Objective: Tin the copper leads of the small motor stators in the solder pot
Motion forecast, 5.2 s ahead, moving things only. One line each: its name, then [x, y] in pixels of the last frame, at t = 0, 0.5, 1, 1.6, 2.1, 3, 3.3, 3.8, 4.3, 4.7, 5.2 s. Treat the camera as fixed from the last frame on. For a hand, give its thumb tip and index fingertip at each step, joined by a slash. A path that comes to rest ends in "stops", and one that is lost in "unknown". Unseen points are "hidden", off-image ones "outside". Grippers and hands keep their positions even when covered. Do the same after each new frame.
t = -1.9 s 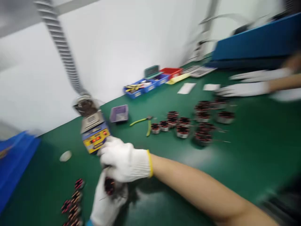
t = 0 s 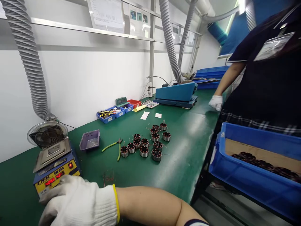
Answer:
small motor stator with copper windings: hidden outside outside outside outside outside [68, 207] [82, 181] [85, 177] [87, 175] [88, 176]
right hand: outside [61, 220]/[63, 220] [63, 225]/[63, 223] [70, 197]/[69, 199] [59, 218]/[63, 221] outside/[56, 220] [73, 212]/[67, 196] [83, 189]/[83, 179] unknown

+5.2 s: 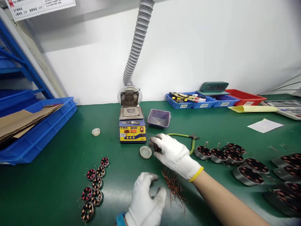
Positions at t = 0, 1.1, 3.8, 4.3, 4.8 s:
small motor stator with copper windings: [157, 147] [132, 104] [283, 215] [160, 187] [148, 177]
right hand: [158, 150]/[152, 140] [129, 102]/[134, 105] outside/[274, 199] [168, 193]/[155, 173] [162, 193]/[155, 181]

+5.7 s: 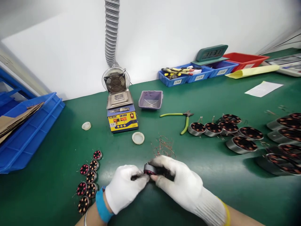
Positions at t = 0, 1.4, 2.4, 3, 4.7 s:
small motor stator with copper windings: [150, 169] [150, 162] [150, 162] [137, 106] [117, 139]
left hand: [145, 178]/[141, 185] [146, 181]/[148, 170] [142, 183]/[135, 191] [162, 207]/[155, 199] [110, 148]/[111, 142]
right hand: [155, 175]/[149, 168] [150, 160]/[149, 156] [153, 165]/[150, 157] [136, 108]/[135, 104] [115, 141]/[112, 128]

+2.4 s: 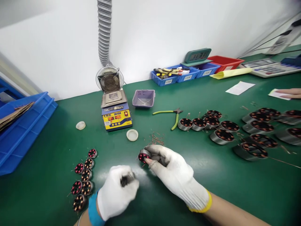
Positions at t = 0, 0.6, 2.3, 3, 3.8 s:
small motor stator with copper windings: [144, 156] [131, 104] [112, 137] [118, 110] [117, 88]
left hand: [137, 176]/[131, 184] [156, 198]/[149, 192] [106, 145]/[107, 140] [114, 149]/[116, 145] [123, 155]/[126, 148]
right hand: [147, 159]/[144, 151] [131, 106]/[130, 102] [111, 138]/[107, 125] [116, 109]/[116, 106] [115, 90]/[116, 88]

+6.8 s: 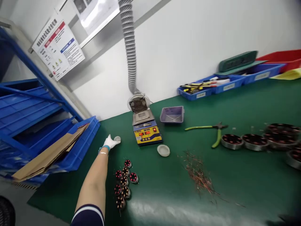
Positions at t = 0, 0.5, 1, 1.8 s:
small round translucent white lid: [117, 139] [120, 139] [154, 138] [161, 146]
left hand: [120, 141]/[110, 135] [125, 141]/[121, 135] [160, 144]/[152, 137] [169, 152]/[158, 140]

